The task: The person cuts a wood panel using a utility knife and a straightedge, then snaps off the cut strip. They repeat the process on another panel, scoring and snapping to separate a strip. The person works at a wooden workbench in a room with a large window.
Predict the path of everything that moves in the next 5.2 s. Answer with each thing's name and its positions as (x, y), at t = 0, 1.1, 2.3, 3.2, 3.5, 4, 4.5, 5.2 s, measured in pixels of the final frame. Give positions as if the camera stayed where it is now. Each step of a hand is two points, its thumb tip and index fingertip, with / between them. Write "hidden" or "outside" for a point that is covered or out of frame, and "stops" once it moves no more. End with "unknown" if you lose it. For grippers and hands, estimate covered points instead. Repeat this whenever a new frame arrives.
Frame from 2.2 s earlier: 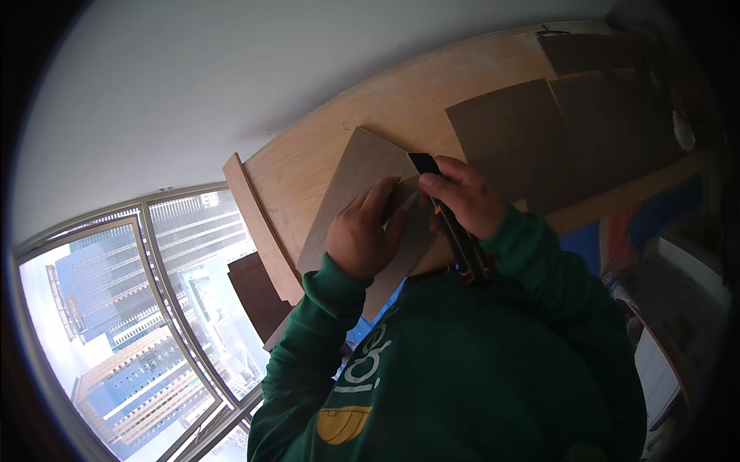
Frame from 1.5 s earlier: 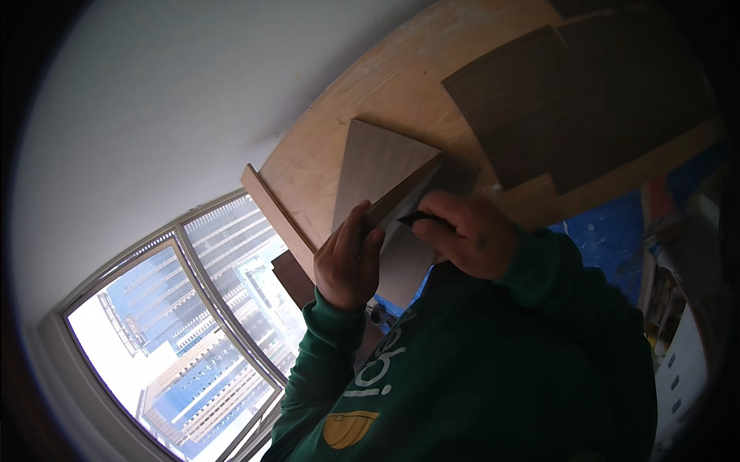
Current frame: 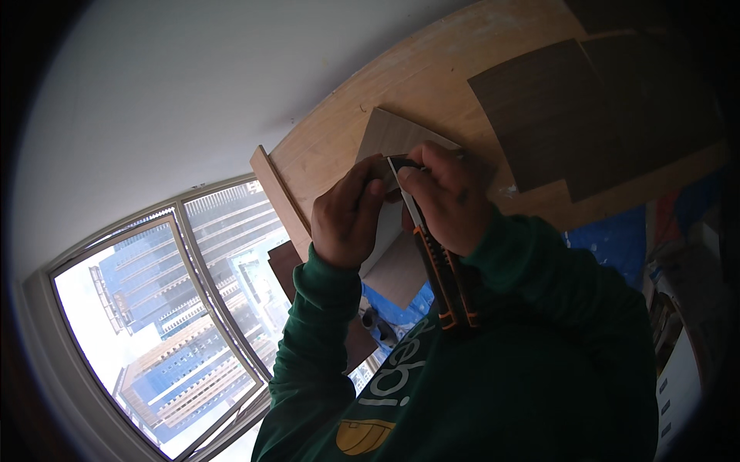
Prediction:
black and orange utility knife: (431, 248) (425, 244) (415, 247) (416, 248) (422, 246) (442, 246) (467, 235) (475, 220)
wood panel with white face and brown edge strip: (379, 237) (376, 232) (370, 241) (365, 243) (362, 242) (358, 239) (357, 242) (355, 248)
left hand: (377, 182)/(378, 159) (368, 177)/(372, 153) (372, 180)/(378, 158) (371, 180)/(385, 163) (374, 183)/(384, 165) (379, 184)/(385, 162) (382, 187)/(385, 165) (381, 208)/(371, 184)
right hand: (403, 173)/(400, 179) (396, 172)/(395, 177) (399, 174)/(400, 181) (399, 172)/(397, 179) (397, 170)/(397, 176) (399, 170)/(402, 178) (398, 168)/(403, 173) (416, 157)/(424, 175)

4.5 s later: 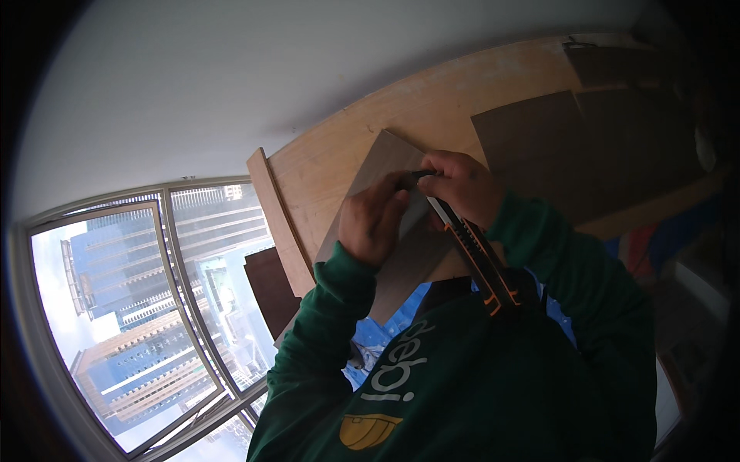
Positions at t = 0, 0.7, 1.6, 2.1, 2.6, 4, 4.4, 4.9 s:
black and orange utility knife: (469, 245) (475, 235) (440, 232) (476, 217) (479, 205) (478, 213) (492, 197) (455, 227)
wood panel with white face and brown edge strip: (372, 243) (360, 252) (367, 254) (367, 252) stops
left hand: (403, 197)/(406, 179) (392, 218)/(383, 196) (394, 215)/(384, 207) stops
right hand: (419, 183)/(421, 188) (433, 176)/(435, 193) (419, 170)/(418, 184) (421, 162)/(426, 179) (421, 159)/(427, 176) (427, 168)/(433, 187) (431, 164)/(442, 182) (420, 173)/(421, 192)

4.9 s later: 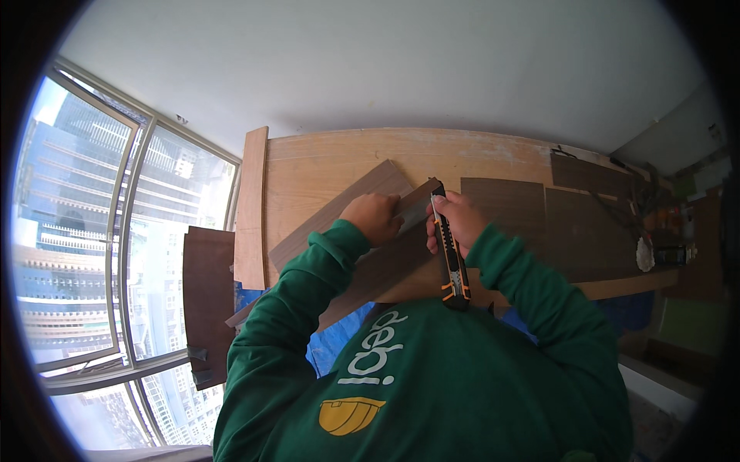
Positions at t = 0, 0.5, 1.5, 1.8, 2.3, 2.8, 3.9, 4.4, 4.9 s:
black and orange utility knife: (447, 245) (452, 245) (481, 229) (472, 224) (504, 242) (488, 270) (489, 270) (493, 269) (504, 267)
wood panel with white face and brown edge strip: (360, 243) (355, 243) (356, 240) (357, 245) (365, 240) (384, 233) (383, 231) (377, 231) (372, 228)
left hand: (399, 222)/(389, 211) (397, 221)/(385, 211) (398, 221)/(393, 199) (399, 225)/(399, 200) (429, 194)/(428, 176) (425, 194)/(422, 180) (420, 194)/(410, 182) (420, 194)/(413, 178) (421, 191)/(416, 175)
right hand: (437, 197)/(430, 211) (432, 196)/(431, 209) (469, 192)/(460, 202) (453, 189)/(446, 192) (517, 211)/(515, 214) (502, 245)/(503, 247) (503, 243)/(512, 244) (432, 183)/(426, 177) (413, 180)/(412, 178)

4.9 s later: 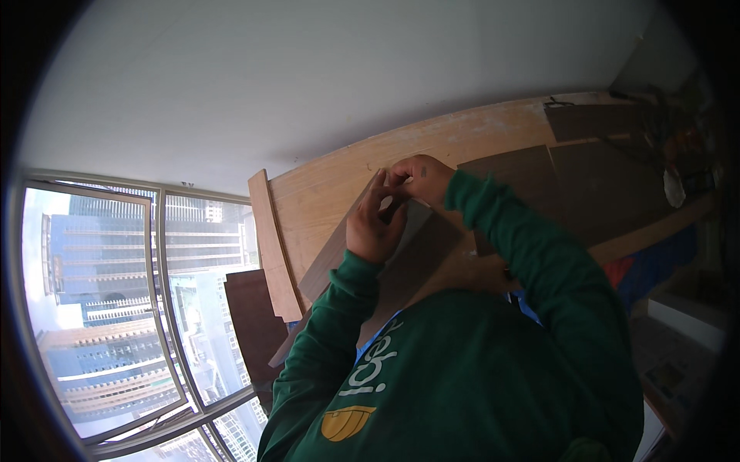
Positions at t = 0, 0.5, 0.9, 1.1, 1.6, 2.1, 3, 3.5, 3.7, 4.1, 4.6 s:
right hand: (395, 194)/(394, 191) (435, 169)/(445, 174) (433, 189)/(435, 189) (418, 188)/(418, 188) (409, 189)/(414, 190) (410, 186)/(414, 188) (412, 185)/(414, 187) (407, 187)/(414, 184) (407, 188)/(414, 185) stops

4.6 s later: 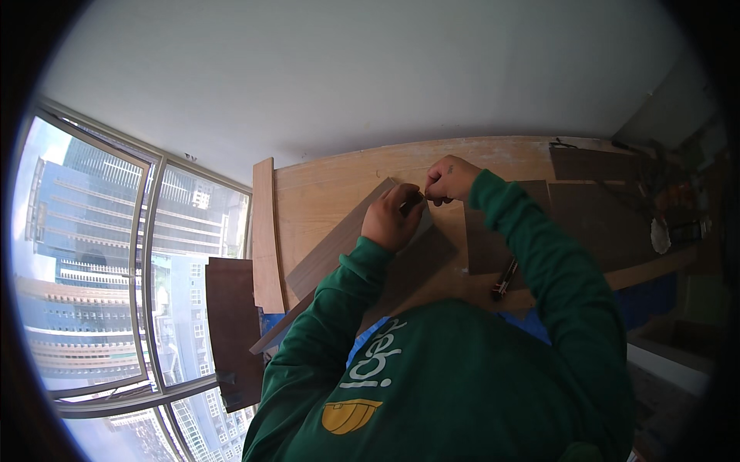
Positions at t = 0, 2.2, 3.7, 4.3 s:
wood panel with white face and brown edge strip: (365, 255) (365, 258) (338, 295) (335, 290)
left hand: (419, 206)/(414, 190) (420, 205)/(416, 191) (427, 221)/(418, 218) (431, 224)/(423, 217)
right hand: (428, 194)/(432, 197) (431, 189)/(431, 192) (426, 198)/(449, 194) (434, 201)/(455, 198)

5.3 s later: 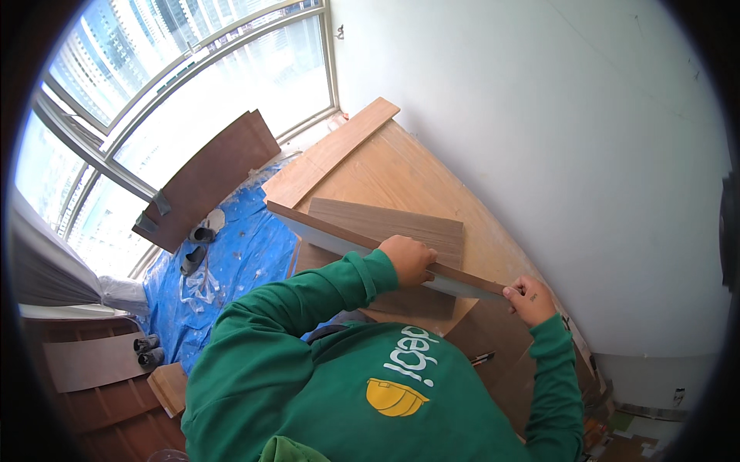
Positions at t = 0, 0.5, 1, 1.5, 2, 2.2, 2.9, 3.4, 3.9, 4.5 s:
wood panel with white face and brown edge strip: (382, 258) (373, 258) (427, 279) (422, 282) (408, 268) (411, 265) (408, 269) (415, 272) (412, 269) (408, 283)
left hand: (431, 281)/(421, 265) (431, 288)/(418, 272) (421, 280)/(405, 259) (423, 287)/(410, 267) (429, 292)/(421, 277) (443, 292)/(438, 278) (437, 294)/(437, 282) (435, 292)/(437, 279) (433, 290)/(440, 278) (449, 307)/(441, 299)
right hand: (505, 287)/(509, 295) (481, 300)/(499, 303) (466, 293)/(470, 283) (466, 300)/(469, 292) (490, 300)/(503, 311) (496, 297)/(499, 312) (479, 295)/(480, 292) (561, 281)/(545, 293) (525, 283)/(521, 295) (437, 300)/(441, 303)

